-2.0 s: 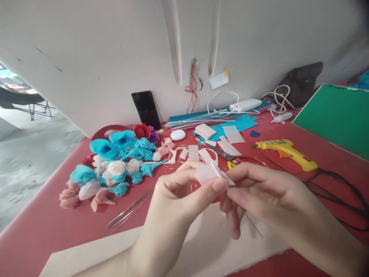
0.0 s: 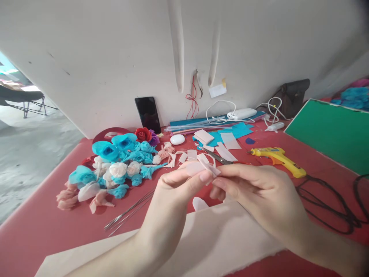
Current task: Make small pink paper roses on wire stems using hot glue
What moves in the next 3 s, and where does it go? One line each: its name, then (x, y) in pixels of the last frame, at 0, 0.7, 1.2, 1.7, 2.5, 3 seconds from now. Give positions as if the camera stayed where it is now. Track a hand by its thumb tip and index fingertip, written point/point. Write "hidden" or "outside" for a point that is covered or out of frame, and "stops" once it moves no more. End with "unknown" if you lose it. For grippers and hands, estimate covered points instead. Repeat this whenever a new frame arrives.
pink paper bud on a wire stem: (206, 168) (208, 170) (208, 170) (211, 179) (214, 188) (212, 183)
left hand: (210, 171)/(214, 197) (212, 174)/(220, 195) (212, 174)/(218, 198) (222, 192)/(232, 191) (214, 187)/(236, 191) (206, 181)/(213, 195)
right hand: (210, 178)/(203, 180) (214, 181)/(209, 187) (214, 182)/(209, 184) (222, 187)/(222, 203) (226, 192)/(230, 207) (226, 187)/(220, 198)

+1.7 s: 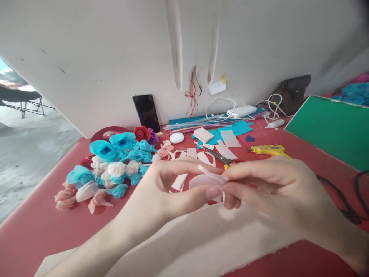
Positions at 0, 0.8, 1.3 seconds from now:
pink paper bud on a wire stem: (211, 178) (214, 187) (211, 182)
left hand: (222, 191)/(233, 191) (214, 186)/(237, 191) (206, 180)/(213, 195)
right hand: (222, 186)/(222, 202) (226, 191)/(230, 207) (226, 186)/(220, 197)

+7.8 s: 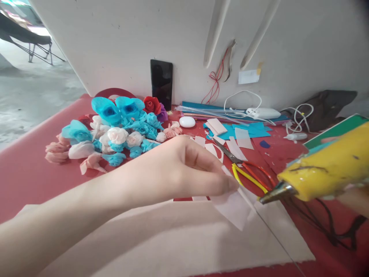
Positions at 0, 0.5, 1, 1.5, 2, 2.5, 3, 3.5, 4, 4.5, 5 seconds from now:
pink paper bud on a wire stem: (239, 202) (201, 195) (222, 183) (238, 218) (235, 218) (233, 221) (233, 218) (227, 213) (219, 199) (217, 197) (217, 195)
yellow hot glue gun: hidden (299, 150) (299, 174) hidden hidden hidden hidden hidden hidden hidden hidden
left hand: (232, 186)/(219, 203) (203, 186)/(203, 199) (223, 176)/(218, 193) (242, 206)/(240, 225) (235, 203)/(233, 226) (232, 209)/(225, 227) (235, 207)/(226, 227) (232, 202)/(226, 222) (218, 189)/(219, 210) (220, 185)/(221, 203) (221, 187)/(222, 205)

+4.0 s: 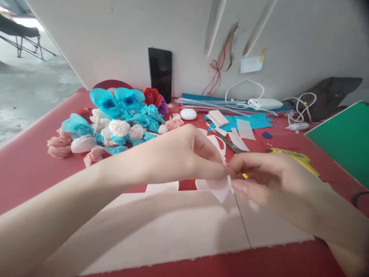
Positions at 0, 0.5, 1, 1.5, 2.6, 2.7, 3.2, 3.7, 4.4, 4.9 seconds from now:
pink paper bud on a wire stem: (226, 183) (223, 182) (224, 180) (223, 180) (254, 142) (253, 142) (260, 141) (250, 145) (246, 143) (249, 138)
left hand: (225, 174)/(227, 192) (226, 170)/(228, 187) (228, 171)/(229, 188) (222, 171)/(225, 191) (250, 153)/(248, 172) (248, 155)/(249, 173) (250, 160)/(277, 174) (241, 153)/(245, 166) (237, 149)/(238, 171) (248, 140)/(246, 158)
right hand: (226, 185)/(230, 188) (230, 182)/(227, 189) (227, 179)/(227, 185) (229, 182)/(226, 185) (252, 155)/(248, 155) (253, 155)/(249, 155) (258, 153)/(259, 157) (251, 159)/(256, 165) (255, 160)/(255, 166) (256, 149)/(248, 151)

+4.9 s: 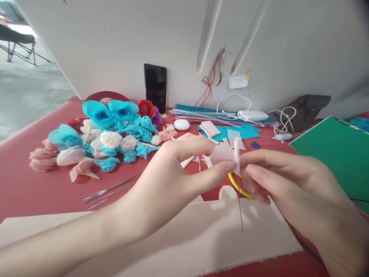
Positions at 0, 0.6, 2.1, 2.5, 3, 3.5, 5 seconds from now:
pink paper bud on a wire stem: (233, 156) (237, 157) (236, 157) (234, 159) (232, 156) (234, 159) (239, 169)
left hand: (231, 158)/(231, 175) (233, 166)/(238, 187) (235, 169)/(250, 199) (248, 172)/(255, 198) (237, 162)/(275, 180) (246, 168)/(263, 197) (245, 175)/(242, 177)
right hand: (239, 166)/(232, 169) (232, 178)/(239, 186) (232, 176)/(240, 194) (230, 176)/(243, 197) (230, 175)/(226, 166) (234, 178)/(226, 174) (246, 174)/(246, 179)

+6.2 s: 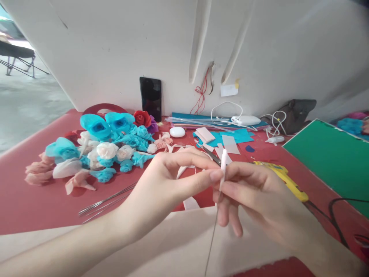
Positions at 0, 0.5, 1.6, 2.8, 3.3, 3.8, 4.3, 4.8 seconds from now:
pink paper bud on a wire stem: (223, 164) (217, 159) (216, 162) (228, 175) (237, 160) (239, 171) (238, 168) (236, 166)
left hand: (223, 175)/(227, 187) (214, 167)/(218, 183) (217, 169)/(214, 183) (212, 181)/(218, 179) (231, 195)/(236, 188) (233, 180)/(260, 190) (221, 170)/(254, 164) (212, 165)/(241, 164)
right hand: (217, 183)/(217, 192) (214, 178)/(210, 184) (227, 155)/(225, 149) (226, 176)/(227, 179) (234, 157)/(239, 166) (232, 167)/(238, 175) (234, 165)/(239, 172) (234, 164)/(236, 167)

